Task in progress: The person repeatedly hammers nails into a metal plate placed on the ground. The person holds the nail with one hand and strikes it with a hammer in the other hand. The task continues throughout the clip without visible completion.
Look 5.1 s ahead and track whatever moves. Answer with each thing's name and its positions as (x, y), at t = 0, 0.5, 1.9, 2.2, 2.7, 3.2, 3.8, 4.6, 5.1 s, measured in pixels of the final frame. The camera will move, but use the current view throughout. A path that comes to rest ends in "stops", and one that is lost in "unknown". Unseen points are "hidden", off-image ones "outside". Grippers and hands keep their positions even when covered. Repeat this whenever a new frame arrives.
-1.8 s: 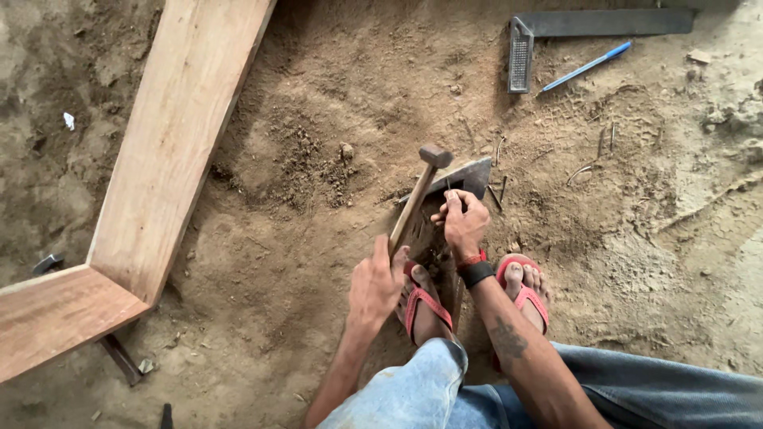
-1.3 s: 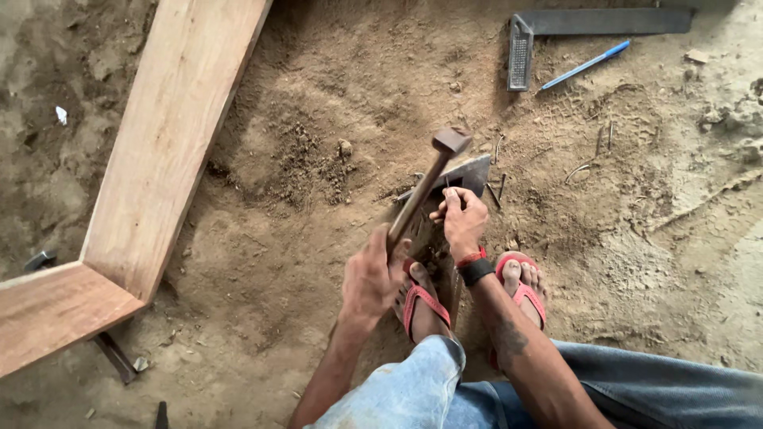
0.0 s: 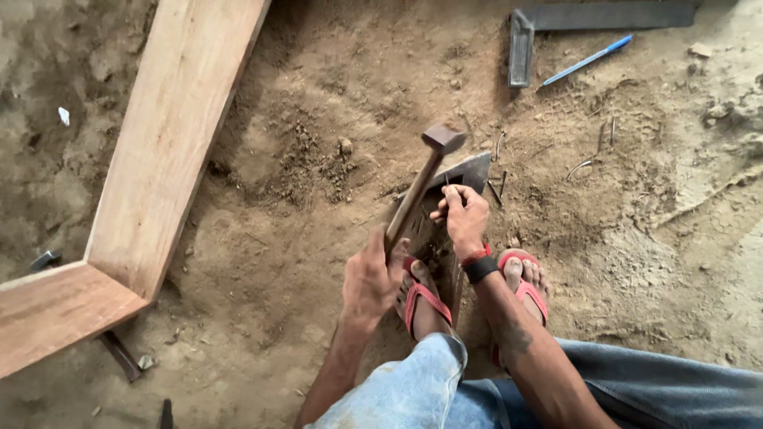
wooden-handled hammer: (414, 194) (406, 189) (422, 196) (407, 204) (410, 198) (412, 194) (416, 210) (408, 203) (414, 210)

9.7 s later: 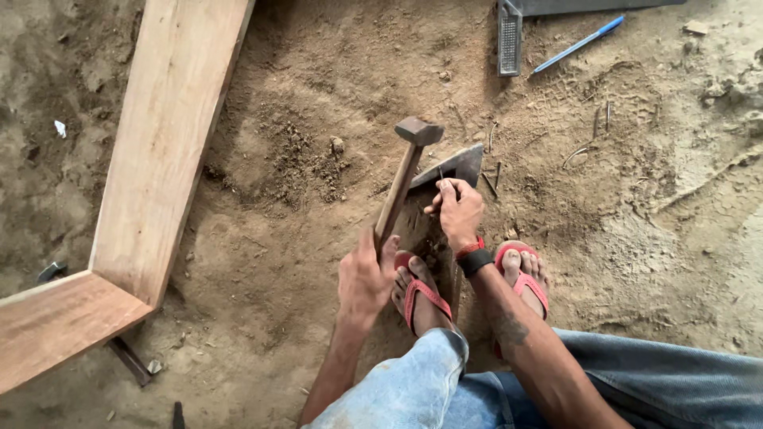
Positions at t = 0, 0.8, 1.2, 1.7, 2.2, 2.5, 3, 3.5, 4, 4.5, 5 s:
wooden-handled hammer: (398, 187) (392, 192) (397, 198) (399, 190) (403, 187) (400, 205) (403, 194) (407, 187) (408, 189) (414, 194) (411, 202)

